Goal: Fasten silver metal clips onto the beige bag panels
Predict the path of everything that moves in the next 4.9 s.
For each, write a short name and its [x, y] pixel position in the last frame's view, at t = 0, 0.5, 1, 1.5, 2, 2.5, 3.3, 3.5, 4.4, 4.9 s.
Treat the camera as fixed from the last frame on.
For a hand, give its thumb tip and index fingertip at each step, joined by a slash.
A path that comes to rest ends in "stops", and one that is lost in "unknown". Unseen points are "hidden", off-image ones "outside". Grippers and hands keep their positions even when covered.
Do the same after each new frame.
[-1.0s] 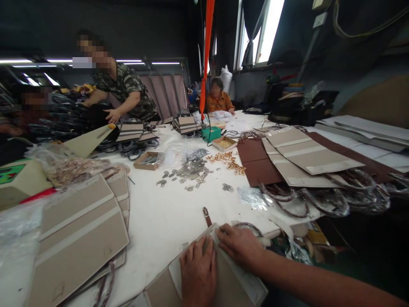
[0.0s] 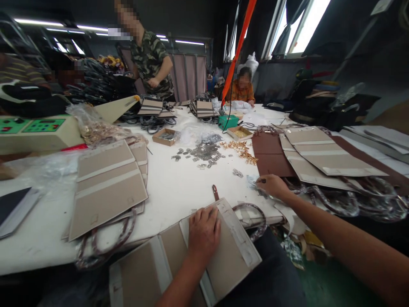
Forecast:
beige bag panel with brown handles: [182, 260] [186, 272] [185, 271] [187, 269] [188, 266] [187, 248] [184, 263] stops
wooden-handled hand tool: hidden hidden hidden hidden [254, 197] [251, 198] [246, 200] hidden hidden hidden
oblong silver metal clip: [257, 182] [218, 207] [218, 206] [218, 206] [222, 207] stops
square slotted metal clip: hidden hidden hidden hidden hidden [236, 172] [232, 194] [234, 224] [234, 228] [234, 228]
left hand: [217, 221]/[218, 209] [219, 222]/[218, 210] [220, 222]/[219, 210] [219, 221]/[220, 209] [219, 211]/[220, 212] [217, 210]/[218, 210] [219, 210]/[219, 211] stops
right hand: [259, 183]/[257, 184] [223, 209]/[220, 211] [224, 208]/[222, 211] [224, 207]/[223, 207] [234, 183]/[234, 185] [237, 172]/[237, 170] [235, 194]/[235, 196] [237, 221]/[238, 224] [236, 231]/[234, 228] [236, 231]/[235, 228]

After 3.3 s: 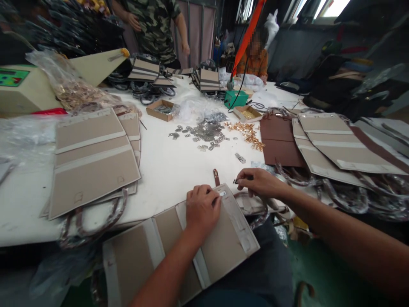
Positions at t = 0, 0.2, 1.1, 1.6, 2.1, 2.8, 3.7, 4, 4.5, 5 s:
beige bag panel with brown handles: [179, 249] [181, 253] [179, 251] [179, 249] [180, 249] [182, 247] [182, 241] stops
wooden-handled hand tool: [251, 189] hidden hidden hidden hidden hidden hidden hidden [259, 223] hidden
square slotted metal clip: [235, 182] [235, 213] [234, 217] [233, 217] [233, 216] [236, 218] stops
left hand: [219, 197]/[219, 198] [220, 198]/[219, 198] [221, 199]/[220, 199] [221, 199]/[220, 199] [221, 199]/[220, 199] [233, 213]/[221, 197] stops
right hand: [239, 182]/[239, 184] [239, 211]/[239, 214] [236, 220]/[234, 216] [236, 219]/[234, 216] [236, 218]/[234, 216] [240, 223]/[238, 223] [242, 221]/[239, 223] [243, 221]/[241, 224] [243, 223]/[240, 223] [241, 218]/[242, 225]

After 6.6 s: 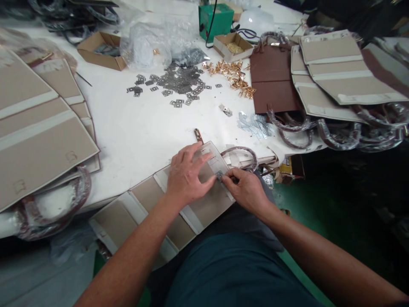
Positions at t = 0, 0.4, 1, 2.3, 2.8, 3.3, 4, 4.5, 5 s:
beige bag panel with brown handles: [163, 205] [163, 204] [165, 204] [162, 205] [162, 213] [165, 212] [166, 210] [163, 213] [161, 214]
wooden-handled hand tool: hidden hidden hidden hidden [246, 168] [225, 153] [200, 143] [199, 153] [184, 189]
square slotted metal clip: [220, 176] [220, 176] [222, 176] [219, 178] [216, 179] [215, 181] stops
left hand: [214, 175]/[211, 155] [221, 179]/[218, 173] [220, 179]/[219, 173] [217, 179]/[218, 175] [218, 185]/[217, 177] [216, 184]/[214, 173] [216, 184]/[211, 172] [217, 185]/[204, 170] [202, 177]/[201, 168]
right hand: [224, 177]/[226, 183] [224, 176]/[226, 183] [227, 180]/[225, 181] [225, 180]/[225, 178] [238, 151]/[241, 151] [237, 120]/[240, 144] [188, 131]/[206, 149] [195, 135]/[210, 157] [166, 188]/[179, 194]

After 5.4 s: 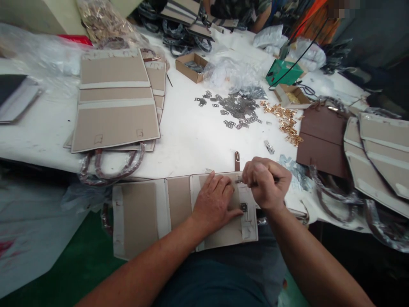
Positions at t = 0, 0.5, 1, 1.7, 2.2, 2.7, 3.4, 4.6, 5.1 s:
beige bag panel with brown handles: [184, 213] [187, 211] [192, 218] [189, 222] [180, 217] [183, 212] [185, 206] [182, 202] [181, 209]
wooden-handled hand tool: [251, 180] [258, 183] [263, 199] hidden hidden hidden hidden [246, 196] [243, 206]
oblong silver metal clip: hidden [237, 179] [245, 182] [242, 182] [226, 174] [228, 173] [225, 171] [226, 170] [224, 174]
square slotted metal clip: [243, 207] [245, 205] [248, 208] [238, 203] [231, 199] [231, 197] [230, 195] [230, 195] [228, 199]
left hand: [246, 210]/[235, 186] [247, 212]/[237, 188] [246, 212]/[240, 189] [234, 252]/[247, 225] [218, 251]/[233, 220] [222, 253]/[235, 215] [225, 249]/[233, 205] stops
right hand: [262, 161]/[265, 186] [277, 169]/[271, 190] [249, 199]/[249, 198] [249, 206]/[244, 206] [237, 193]/[232, 191] [234, 195]/[232, 194] [236, 195]/[232, 193] [258, 171]/[254, 191] [243, 182]/[243, 206]

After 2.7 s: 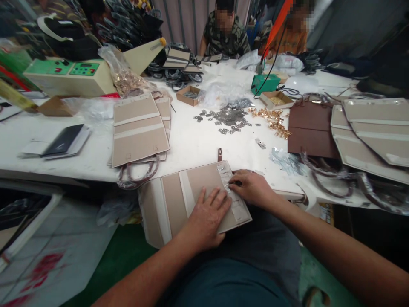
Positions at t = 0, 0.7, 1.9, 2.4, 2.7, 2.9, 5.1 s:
wooden-handled hand tool: hidden hidden [230, 175] [227, 181] [215, 183] [217, 181] hidden
left hand: [227, 233]/[233, 201] [230, 230]/[231, 193] [228, 232]/[231, 194] [230, 232]/[230, 194] [228, 231]/[231, 190] [228, 233]/[229, 194] unknown
right hand: [231, 185]/[229, 185] [233, 185]/[230, 185] [233, 156]/[236, 172] [222, 163]/[229, 182] [201, 175]/[216, 189] [206, 170]/[220, 188] unknown

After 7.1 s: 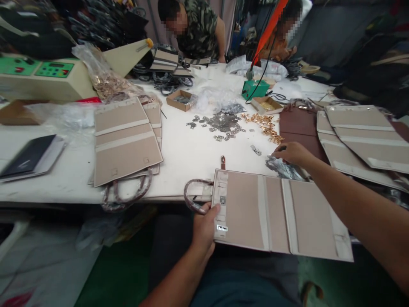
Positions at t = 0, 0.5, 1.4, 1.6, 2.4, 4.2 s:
wooden-handled hand tool: [284, 155] [270, 193] [246, 197] [237, 193] [221, 197] hidden
oblong silver metal clip: [273, 156] [243, 180] [234, 187] [234, 187] hidden hidden
right hand: [274, 156]/[275, 157] [246, 177]/[249, 182] [267, 169]/[266, 189] [258, 168]/[255, 185] [212, 180]/[223, 200] unknown

